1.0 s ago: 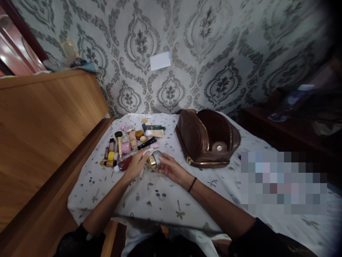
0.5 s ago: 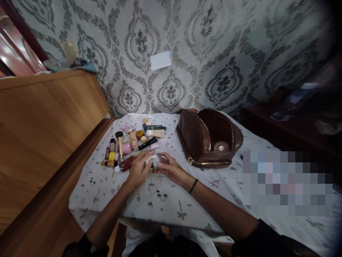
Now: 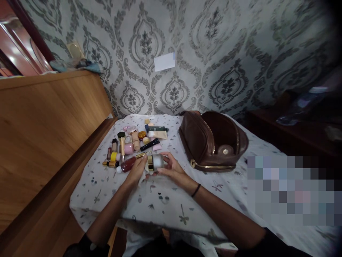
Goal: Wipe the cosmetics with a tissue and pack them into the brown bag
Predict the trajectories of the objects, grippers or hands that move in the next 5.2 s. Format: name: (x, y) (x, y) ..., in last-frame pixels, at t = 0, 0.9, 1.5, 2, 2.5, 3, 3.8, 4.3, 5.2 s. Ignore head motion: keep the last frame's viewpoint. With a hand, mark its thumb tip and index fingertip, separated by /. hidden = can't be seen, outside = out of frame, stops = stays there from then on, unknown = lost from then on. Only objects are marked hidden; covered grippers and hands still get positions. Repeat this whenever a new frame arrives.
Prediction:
frosted glass jar with gold lid: (155, 162) (160, 159) (162, 160) (159, 165) (156, 165) (161, 159) (161, 164) (163, 162) (158, 165)
white tissue: (143, 173) (150, 170) (152, 166) (151, 164) (145, 165) (149, 162) (150, 166) (156, 167) (151, 161)
left hand: (148, 153)/(153, 162) (152, 159)/(149, 160) (153, 167)/(155, 163) (151, 165)/(154, 162) (146, 157)/(147, 164) (149, 164)/(154, 160) (150, 162)/(152, 158) (155, 172)/(160, 166) (150, 163)/(154, 159)

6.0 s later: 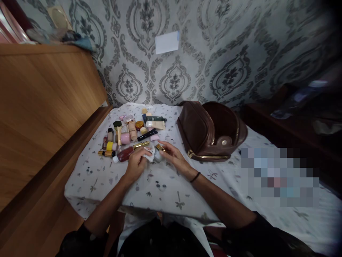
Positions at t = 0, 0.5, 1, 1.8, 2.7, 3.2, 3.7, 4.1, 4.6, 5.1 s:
left hand: (146, 156)/(152, 158) (149, 154)/(150, 153) (150, 154)/(152, 151) (150, 154)/(152, 149) (153, 156)/(155, 149) (149, 153)/(152, 146) (150, 155)/(154, 147) (149, 153)/(151, 146) (151, 155)/(154, 147) (150, 156)/(154, 147)
right hand: (160, 151)/(157, 142) (159, 152)/(156, 143) (156, 157)/(154, 147) (159, 154)/(156, 143) (158, 153)/(160, 149) (159, 156)/(157, 144) (159, 154)/(159, 146) (159, 157)/(157, 145) stops

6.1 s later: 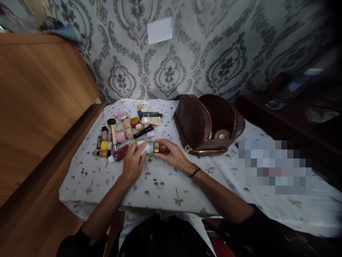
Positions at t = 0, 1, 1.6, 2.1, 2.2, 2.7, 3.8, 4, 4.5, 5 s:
frosted glass jar with gold lid: (153, 148) (153, 149) (154, 149) (153, 148) (153, 148) (154, 149) (157, 145) (158, 143) (159, 151) (158, 147)
white tissue: (144, 148) (148, 150) (148, 149) (145, 149) (150, 151) (149, 150) (153, 154) (152, 154) (145, 152) (146, 151)
left hand: (145, 152)/(147, 144) (147, 154)/(151, 145) (147, 154)/(151, 145) (146, 154)/(150, 145) (148, 155)/(153, 146) (147, 155)/(150, 145) (149, 158)/(160, 154) (147, 157)/(158, 154) (145, 154)/(149, 151) (145, 154)/(149, 152)
right hand: (155, 155)/(154, 142) (155, 153)/(154, 141) (156, 151)/(156, 142) (156, 151)/(155, 139) (157, 150)/(155, 140) (157, 149)/(156, 141) (161, 141)/(159, 142) (164, 138)/(163, 142) (163, 140)/(162, 146) (163, 141)/(158, 140)

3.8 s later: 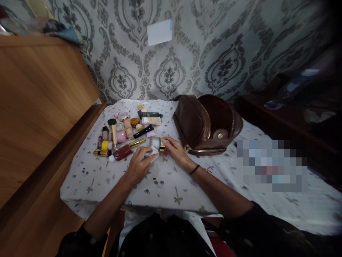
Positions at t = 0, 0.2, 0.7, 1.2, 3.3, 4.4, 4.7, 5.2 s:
frosted glass jar with gold lid: (157, 144) (158, 143) (159, 150) (158, 147) (204, 108) (213, 129) hidden hidden
white tissue: (153, 153) (152, 153) (145, 151) (146, 151) (151, 166) (151, 169) (152, 168) (152, 152)
left hand: (149, 157)/(160, 154) (147, 156)/(157, 154) (145, 153)/(149, 151) (145, 154)/(149, 152) (154, 155)/(150, 154) (159, 159)/(158, 162) (160, 159)/(159, 163) (152, 146)/(153, 151)
right hand: (161, 141)/(159, 142) (164, 138)/(163, 142) (163, 139)/(162, 145) (163, 140)/(157, 139) (205, 129)/(198, 122) (177, 183)/(185, 190) (177, 181)/(189, 187) (153, 152)/(153, 151)

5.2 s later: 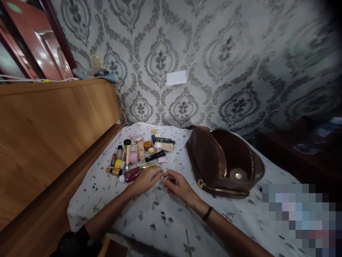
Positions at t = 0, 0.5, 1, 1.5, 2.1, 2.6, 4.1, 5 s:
white tissue: (161, 180) hidden hidden hidden hidden hidden hidden (149, 184)
pink round jar: (134, 157) (134, 157) (134, 157) (134, 157) (134, 157) (134, 157) (133, 157) (161, 183)
left hand: (162, 173)/(163, 179) (126, 133)/(128, 133) (122, 133)/(124, 135) (142, 129)/(143, 130) (121, 128)/(123, 130) (133, 142)/(127, 139) (134, 161)/(136, 152) (152, 190)/(155, 174)
right hand: (162, 180)/(163, 179) (157, 181)/(157, 184) (157, 181)/(157, 184) (157, 181)/(158, 184) (157, 181)/(158, 184) (157, 182)/(158, 184) (157, 182)/(155, 171) (156, 189)/(156, 174)

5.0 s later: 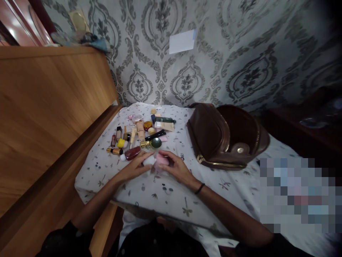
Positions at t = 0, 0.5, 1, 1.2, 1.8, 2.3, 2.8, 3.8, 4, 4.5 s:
white tissue: (150, 161) (155, 157) (153, 167) (156, 171) (151, 158) (155, 162) (149, 160) (151, 162) (156, 163) (158, 164)
pink round jar: (162, 160) (158, 167) (159, 166) (160, 165) (159, 164) (163, 160) (156, 164) (161, 160) (161, 158) (162, 162)
left hand: (153, 166)/(156, 152) (155, 158)/(158, 156) (150, 166)/(156, 165) (153, 171)/(161, 171) (152, 155)/(156, 153) (154, 161)/(158, 156) (151, 154)/(154, 153) (152, 160)/(154, 153) (153, 163)/(158, 154) (157, 165)/(160, 151)
right hand: (158, 165)/(157, 152) (155, 177)/(157, 148) (155, 177)/(157, 146) (157, 175)/(158, 146) (156, 174)/(158, 148) (158, 168)/(158, 154) (159, 173)/(156, 156) (158, 167)/(160, 154) (159, 165)/(161, 154) (159, 169)/(159, 154)

